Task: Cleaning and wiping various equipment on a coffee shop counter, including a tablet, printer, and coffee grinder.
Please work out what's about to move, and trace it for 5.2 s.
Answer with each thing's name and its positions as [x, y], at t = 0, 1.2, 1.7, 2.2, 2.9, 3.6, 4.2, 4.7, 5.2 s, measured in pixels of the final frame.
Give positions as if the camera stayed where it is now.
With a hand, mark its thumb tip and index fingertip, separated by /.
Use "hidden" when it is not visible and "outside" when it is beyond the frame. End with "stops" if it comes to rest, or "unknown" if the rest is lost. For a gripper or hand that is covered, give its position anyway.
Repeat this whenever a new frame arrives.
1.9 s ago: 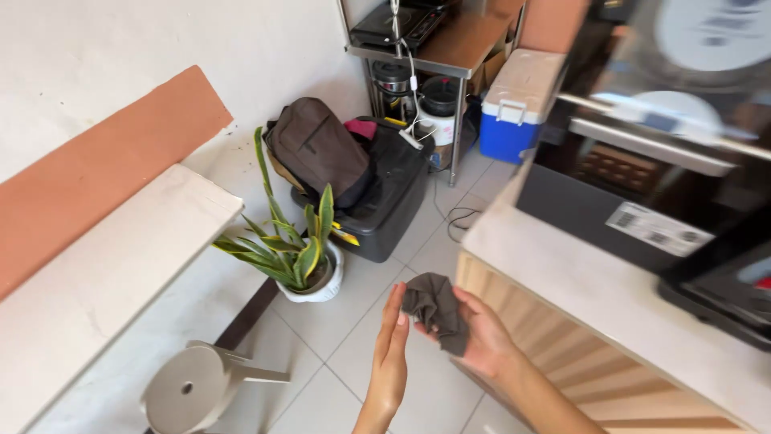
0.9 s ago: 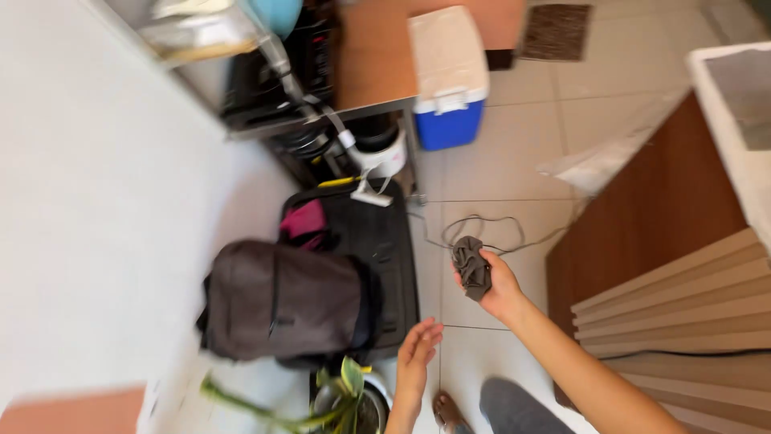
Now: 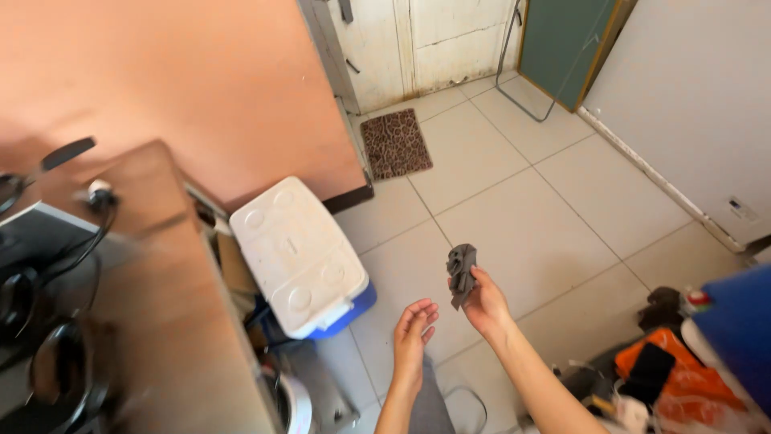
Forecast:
gray cleaning cloth: [461, 272] outside outside outside outside stops
left hand: [422, 312]/[429, 303] outside outside outside outside outside outside outside outside
right hand: [476, 267]/[466, 263] outside outside outside outside outside outside outside outside

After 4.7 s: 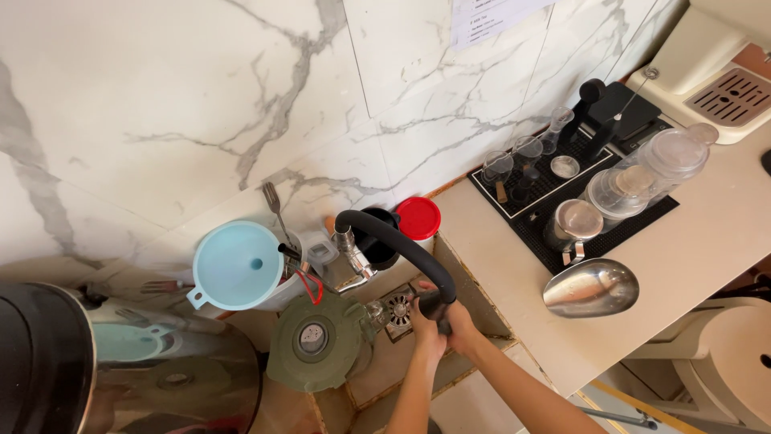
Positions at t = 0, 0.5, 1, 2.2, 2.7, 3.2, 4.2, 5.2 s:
gray cleaning cloth: [436, 313] [430, 312] [427, 325] [420, 339] [428, 345] [416, 357] [452, 391] outside
left hand: [418, 298]/[425, 294] [415, 304]/[408, 288] [406, 303]/[415, 307] [375, 326]/[367, 308] [360, 297]/[355, 299] [397, 327]/[410, 323] [416, 342]/[431, 371] outside
right hand: [438, 290]/[421, 284] [434, 294]/[423, 288] [414, 293]/[418, 309] [418, 316]/[409, 312] [419, 318]/[418, 329] [417, 326]/[418, 348] [463, 384]/[457, 382] outside

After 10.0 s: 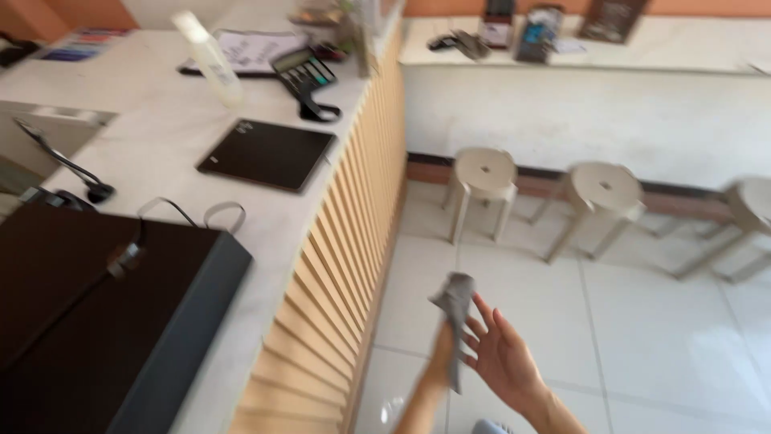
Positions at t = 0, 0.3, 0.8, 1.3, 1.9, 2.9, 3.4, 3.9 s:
gray cleaning cloth: [454, 316] [423, 220] [314, 148] [243, 152] [329, 118] [331, 128] [306, 104] hidden
black tablet: [267, 153] [267, 153] [267, 153] [267, 153] [267, 153] [244, 142] [385, 120] [474, 106]
left hand: [450, 306]/[458, 288] [427, 216]/[411, 213] [314, 199]/[308, 192] [341, 212]/[330, 208] [292, 179]/[280, 182] [209, 156]/[204, 158] unknown
right hand: [496, 305]/[467, 294] [437, 221]/[420, 229] [328, 179]/[305, 177] [235, 179]/[213, 172] [332, 145]/[315, 128] [330, 155]/[316, 156] [307, 141]/[299, 130] [555, 88]/[535, 98]

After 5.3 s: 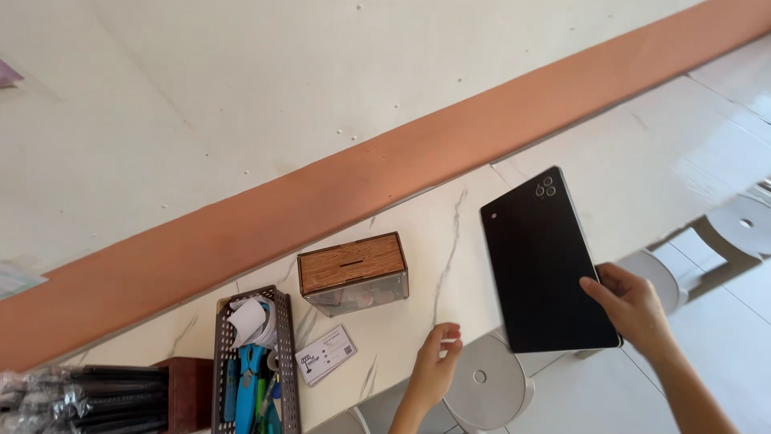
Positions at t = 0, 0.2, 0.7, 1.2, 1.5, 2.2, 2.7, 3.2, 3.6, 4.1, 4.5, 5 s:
black tablet: [548, 265] [523, 238] [491, 248] hidden hidden hidden hidden hidden hidden hidden hidden hidden
left hand: [460, 340]/[458, 329] [449, 346]/[451, 338] [419, 355]/[420, 348] outside outside unknown
right hand: [584, 282]/[585, 286] [542, 260]/[556, 265] [471, 282]/[472, 274] outside outside unknown

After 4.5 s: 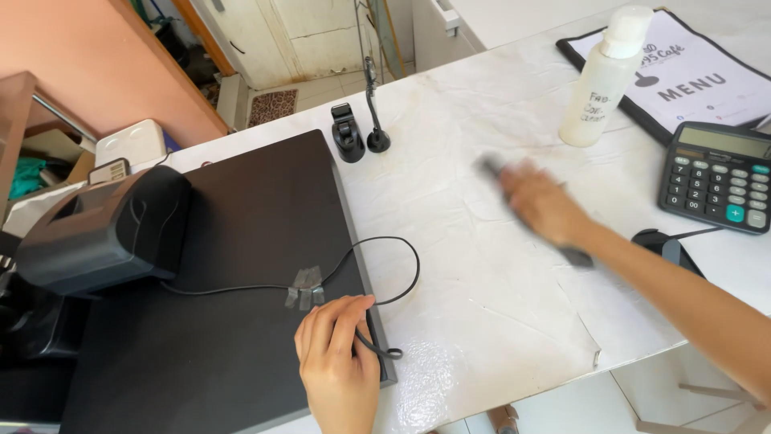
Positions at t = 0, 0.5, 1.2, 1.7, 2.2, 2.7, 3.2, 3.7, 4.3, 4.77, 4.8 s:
gray cleaning cloth: [530, 207] [563, 258] [510, 215] [506, 264] [295, 223] [278, 145] [184, 235] [194, 237] [201, 191] [203, 179] [203, 179]
black receipt printer: [106, 231] [106, 231] [106, 231] [106, 231] [106, 231] [135, 241] [169, 257] [158, 254] [155, 256] [169, 244] [168, 247]
thin black cable: [408, 242] [417, 239] [396, 259] [299, 329] stops
left hand: [360, 312]/[362, 298] [360, 312]/[364, 302] [388, 315]/[372, 303] [292, 381]/[305, 364] [162, 248]/[42, 241] [191, 292]/[40, 275] [204, 322]/[82, 280] [197, 310]/[79, 270] [206, 305]/[46, 252] stops
right hand: [514, 205]/[502, 192] [538, 250]/[520, 221] [481, 209]/[478, 181] [496, 232]/[480, 232] [293, 259]/[267, 260] [302, 148]/[279, 143] [225, 267]/[188, 232] [218, 236]/[174, 214] [75, 215]/[86, 198] [137, 182]/[151, 181] [125, 200]/[136, 186]

